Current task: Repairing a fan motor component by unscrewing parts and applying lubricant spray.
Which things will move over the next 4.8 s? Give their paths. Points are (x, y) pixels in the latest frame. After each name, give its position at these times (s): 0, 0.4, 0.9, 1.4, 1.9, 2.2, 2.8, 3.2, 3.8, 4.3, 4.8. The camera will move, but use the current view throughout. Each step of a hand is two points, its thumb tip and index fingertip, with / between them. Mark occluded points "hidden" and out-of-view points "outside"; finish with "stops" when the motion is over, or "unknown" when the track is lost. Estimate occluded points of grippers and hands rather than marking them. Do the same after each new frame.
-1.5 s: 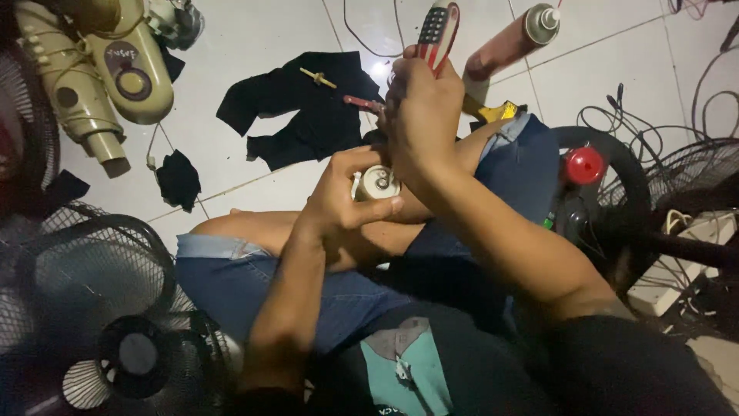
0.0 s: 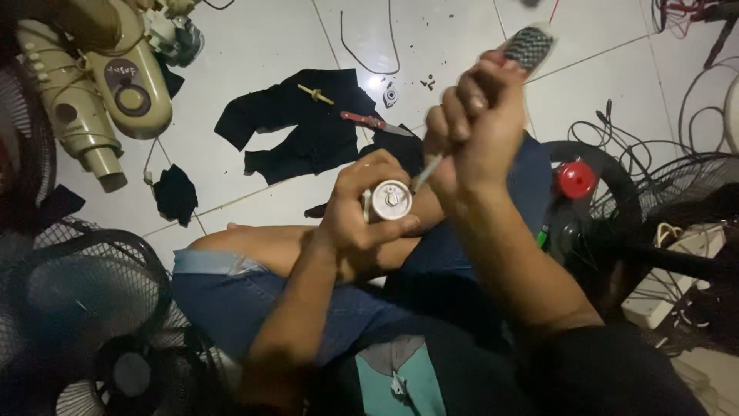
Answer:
screwdriver with American flag handle: (517, 60) (561, 76) (543, 100) (536, 102) (533, 110) (528, 127) (513, 189) (514, 189) (535, 131) (557, 130) (408, 217)
white plastic fan gearbox: (390, 201) (389, 209) (384, 201) (382, 200) (383, 197) (377, 194) (372, 190) (371, 190) (380, 198) (380, 203) (372, 202)
left hand: (417, 221)/(407, 193) (423, 221)/(406, 189) (417, 207)/(396, 176) (415, 204)/(393, 175) (414, 198)/(390, 172) (405, 188)/(380, 166) (398, 189)/(373, 162) (403, 187)/(374, 162) (414, 201)/(390, 171) (415, 211)/(394, 179) (412, 220)/(394, 193)
right hand: (480, 60)/(487, 73) (542, 81)/(539, 65) (518, 99)/(523, 78) (504, 109)/(517, 82) (502, 113)/(517, 88) (502, 119)/(514, 113) (473, 187)/(477, 179) (480, 187)/(501, 169) (458, 171)/(509, 123) (485, 170)/(508, 121) (426, 192)/(392, 193)

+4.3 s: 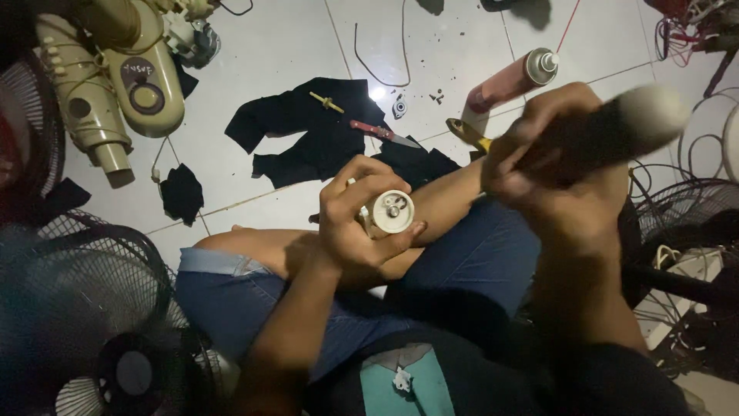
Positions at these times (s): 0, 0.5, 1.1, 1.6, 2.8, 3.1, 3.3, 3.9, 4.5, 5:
screwdriver with American flag handle: (572, 150) (418, 228) (415, 207) (427, 197) (445, 234) (449, 235) (451, 225) (439, 226) (412, 249) (425, 239)
white plastic fan gearbox: (391, 213) (384, 211) (371, 214) (368, 217) (388, 232) (389, 232) (387, 231) (382, 234) stops
left hand: (425, 221)/(406, 190) (422, 230)/(406, 203) (419, 236)/(405, 194) (411, 242)/(406, 194) (420, 248)/(422, 214) (418, 253)/(421, 215) (423, 250)/(418, 215) (420, 258)/(418, 215) (409, 255)/(423, 220) (409, 273)/(410, 243)
right hand: (500, 185)/(524, 139) (436, 203)/(404, 203) (430, 216)/(417, 193) (439, 204)/(457, 200) (410, 231)/(406, 229) (433, 237)/(404, 230) (428, 238)/(406, 221) (417, 245)/(418, 216) (445, 231)/(416, 230) (427, 222)/(406, 223)

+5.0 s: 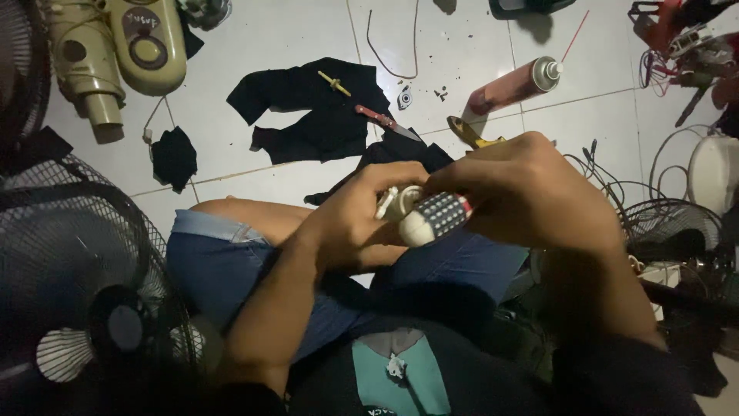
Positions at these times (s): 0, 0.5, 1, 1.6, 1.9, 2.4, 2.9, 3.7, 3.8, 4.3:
screwdriver with American flag handle: (442, 213) (468, 200) (693, 126) (621, 126) (649, 136) (632, 137) (585, 129) (540, 111) (542, 109) (544, 106)
white plastic fan gearbox: (398, 202) (405, 213) (420, 215) (422, 214) (423, 213) (424, 213) (425, 203) (415, 193) (412, 192) (420, 184)
left hand: (429, 241)/(428, 215) (419, 247)/(423, 221) (446, 244)/(440, 200) (432, 242)/(442, 195) (435, 239)/(441, 199) (435, 241)/(444, 195) (417, 229)/(434, 191) (440, 204)/(427, 189) (437, 205)/(424, 189) (444, 193)/(434, 172)
right hand: (444, 197)/(427, 194) (433, 216)/(434, 201) (660, 143)/(636, 159) (581, 124)/(560, 153) (618, 137)/(591, 156) (591, 146)/(571, 155) (542, 132)/(522, 152) (493, 105)/(495, 130) (491, 108)/(496, 137) (489, 104)/(510, 124)

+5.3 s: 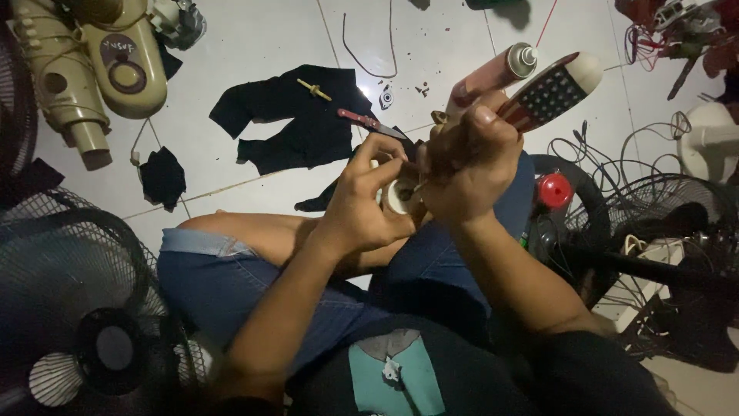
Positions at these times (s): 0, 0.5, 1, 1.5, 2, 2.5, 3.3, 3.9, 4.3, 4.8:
screwdriver with American flag handle: (522, 112) (506, 125) (495, 124) (507, 94) (551, 102) (542, 103) (527, 96) (486, 88) (475, 88) (507, 88)
white plastic fan gearbox: (400, 195) (399, 201) (397, 199) (396, 198) (411, 209) (411, 211) (408, 206) (401, 201) stops
left hand: (420, 209)/(407, 188) (425, 201)/(407, 203) (422, 199)/(396, 200) (420, 208)/(399, 196) (434, 242)/(419, 205) (438, 231)/(415, 193) (430, 214)/(419, 188) (420, 206)/(411, 181) (422, 198)/(407, 184) (422, 198)/(413, 181)
right hand: (491, 103)/(477, 144) (451, 130)/(461, 140) (436, 113)/(450, 118) (462, 94)/(465, 134) (510, 94)/(505, 142) (497, 96)/(493, 141) (481, 84)/(481, 122) (451, 87)/(458, 110) (438, 90)/(449, 115) (466, 87)/(470, 115)

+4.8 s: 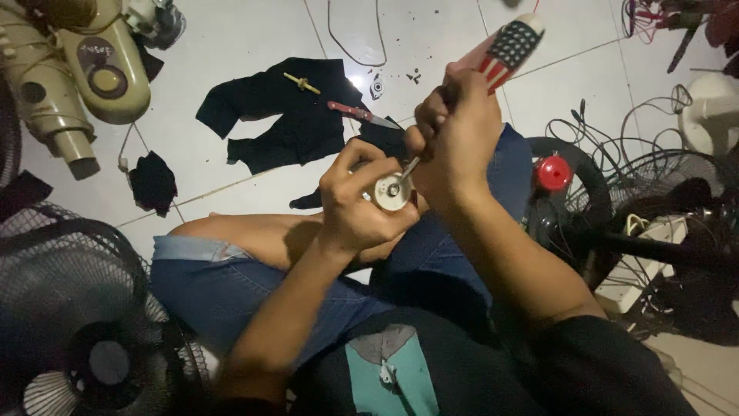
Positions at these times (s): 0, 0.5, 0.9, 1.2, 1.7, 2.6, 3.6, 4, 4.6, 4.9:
screwdriver with American flag handle: (494, 72) (498, 72) (479, 69) (480, 67) (480, 68) (487, 71) (499, 69) (486, 72) (477, 69) (469, 71)
left hand: (411, 191)/(401, 174) (408, 197)/(404, 174) (415, 191)/(401, 171) (411, 192)/(400, 173) (406, 192)/(399, 167) (405, 197)/(398, 169) (405, 202)/(399, 173) (406, 209)/(396, 180) (402, 208)/(394, 187) (411, 206)/(392, 190)
right hand: (452, 72)/(457, 102) (455, 71)/(463, 96) (440, 73)/(449, 96) (439, 63)/(451, 98) (438, 69)/(456, 100) (445, 71)/(457, 99) (464, 71)/(475, 67) (445, 84)/(451, 73) (444, 63)/(447, 113) (432, 69)/(444, 113)

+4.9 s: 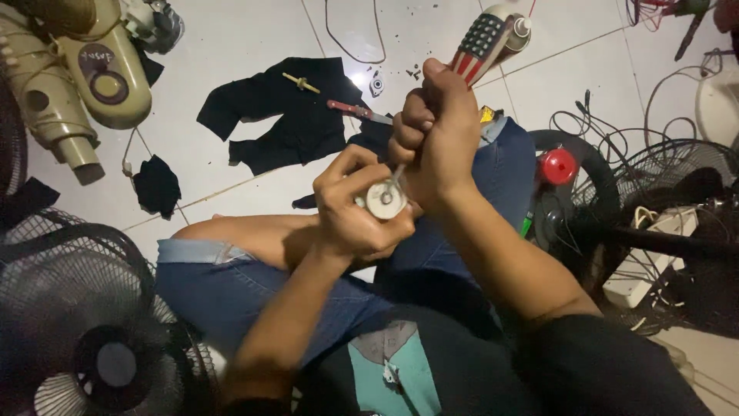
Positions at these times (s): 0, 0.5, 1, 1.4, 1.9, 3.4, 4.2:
screwdriver with American flag handle: (466, 66) (488, 65) (479, 69) (473, 74) (470, 76) (464, 81) (482, 83)
left hand: (411, 205)/(390, 189) (406, 208)/(403, 178) (404, 204)/(398, 185) (406, 211)/(399, 188) (410, 209)/(397, 190) (413, 206)/(408, 190) (406, 208)/(402, 184)
right hand: (428, 65)/(442, 110) (447, 63)/(458, 109) (438, 67)/(452, 108) (434, 76)/(449, 116) (432, 78)/(444, 114) (429, 89)/(441, 112) (440, 84)/(453, 118)

